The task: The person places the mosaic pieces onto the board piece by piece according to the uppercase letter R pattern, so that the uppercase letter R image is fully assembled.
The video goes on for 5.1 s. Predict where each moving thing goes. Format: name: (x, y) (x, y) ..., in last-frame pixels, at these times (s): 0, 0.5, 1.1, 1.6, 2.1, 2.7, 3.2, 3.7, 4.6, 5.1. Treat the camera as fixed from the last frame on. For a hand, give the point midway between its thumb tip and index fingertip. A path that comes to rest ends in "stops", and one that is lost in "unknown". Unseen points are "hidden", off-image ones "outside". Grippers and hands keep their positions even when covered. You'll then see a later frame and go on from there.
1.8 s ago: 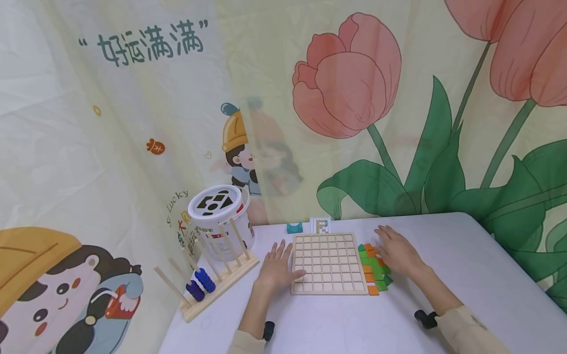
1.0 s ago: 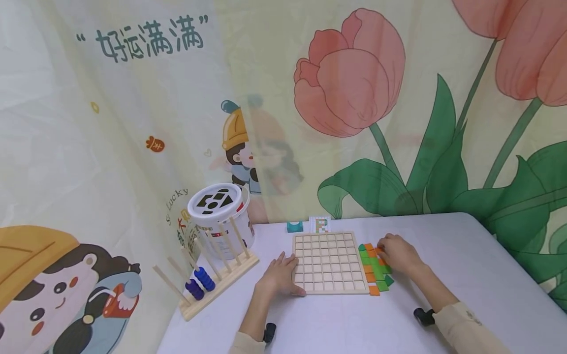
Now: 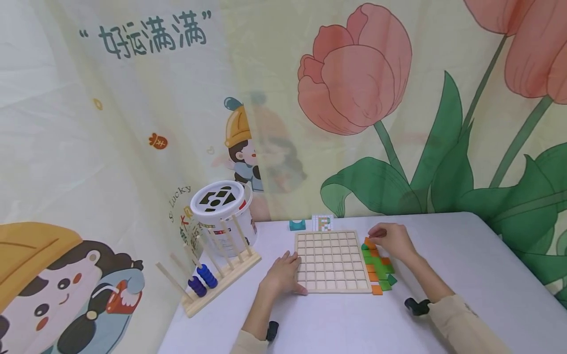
orange square tile: (369, 242) (353, 241) (337, 242) (327, 238) (320, 240) stops
right hand: (369, 238) (353, 237) (339, 237) (327, 233) (320, 234) (317, 238) (326, 235) (347, 232) (366, 251) (367, 252)

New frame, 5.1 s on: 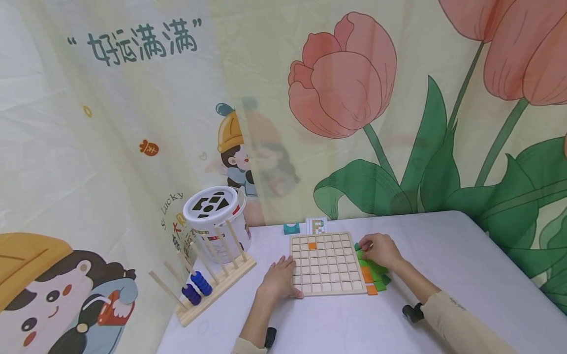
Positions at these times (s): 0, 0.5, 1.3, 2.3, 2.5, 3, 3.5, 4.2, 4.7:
light green square tile: (360, 254) (353, 250) (334, 245) (320, 246) stops
right hand: (361, 253) (353, 244) (335, 240) (320, 241) (320, 242) (329, 237) (345, 235) (364, 244) (366, 245)

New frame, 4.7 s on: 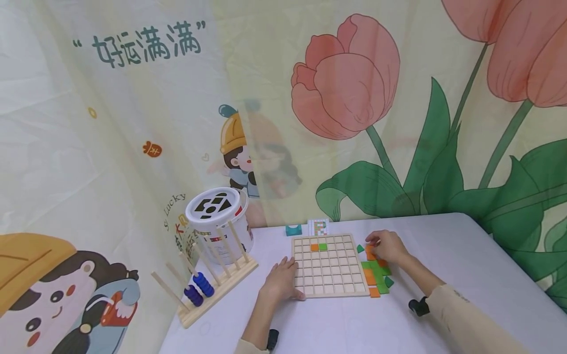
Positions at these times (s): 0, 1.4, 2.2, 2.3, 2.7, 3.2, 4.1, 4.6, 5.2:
orange square tile: (369, 249) (336, 244) (331, 246) stops
dark green quarter-circle tile: (360, 249) (360, 249) (360, 249) (360, 249) (360, 249) (360, 249) (361, 249) (348, 242) (338, 244)
right hand: (369, 247) (336, 240) (334, 243) (336, 242) (350, 237) (358, 246) (361, 244) (348, 239) (340, 240)

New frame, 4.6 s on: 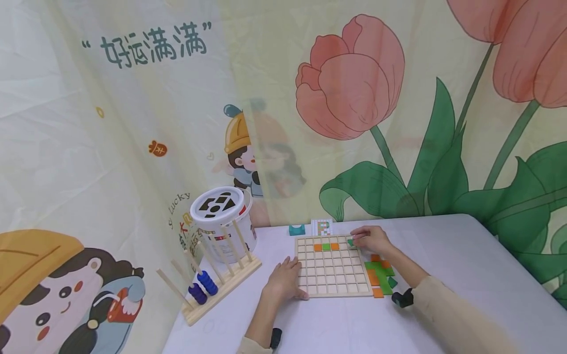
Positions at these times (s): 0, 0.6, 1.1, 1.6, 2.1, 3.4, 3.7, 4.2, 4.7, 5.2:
light green square tile: (369, 265) (369, 265) (369, 265) (369, 265) (369, 265) (358, 257) (352, 252) (345, 252) stops
right hand: (352, 240) (343, 240) (344, 243) (356, 241) (369, 253) (357, 249) (351, 245) (345, 247) (345, 249) (356, 244)

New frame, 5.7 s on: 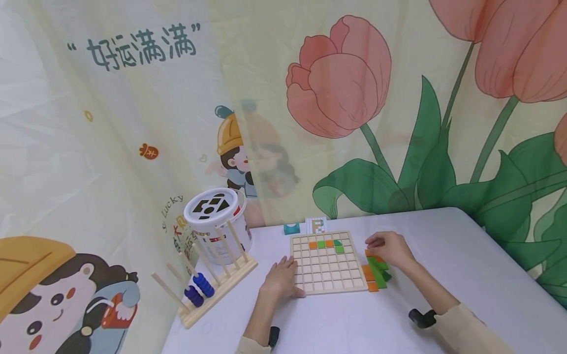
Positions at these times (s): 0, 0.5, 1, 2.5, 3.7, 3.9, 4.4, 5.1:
dark green quarter-circle tile: (386, 276) (386, 276) (385, 273) (356, 253) (340, 256) stops
right hand: (368, 248) (381, 268) (385, 275) (357, 249) (341, 251) (340, 252) (344, 250) (364, 253)

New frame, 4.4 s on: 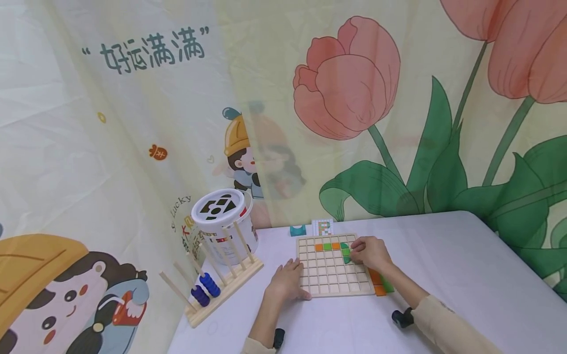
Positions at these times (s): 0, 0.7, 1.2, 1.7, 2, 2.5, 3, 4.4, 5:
orange square tile: hidden hidden (376, 254) (374, 253) (364, 251) (347, 255) (338, 259) stops
right hand: (351, 253) (371, 256) (377, 254) (373, 249) (364, 247) (347, 251) (339, 254) (363, 252) (377, 263)

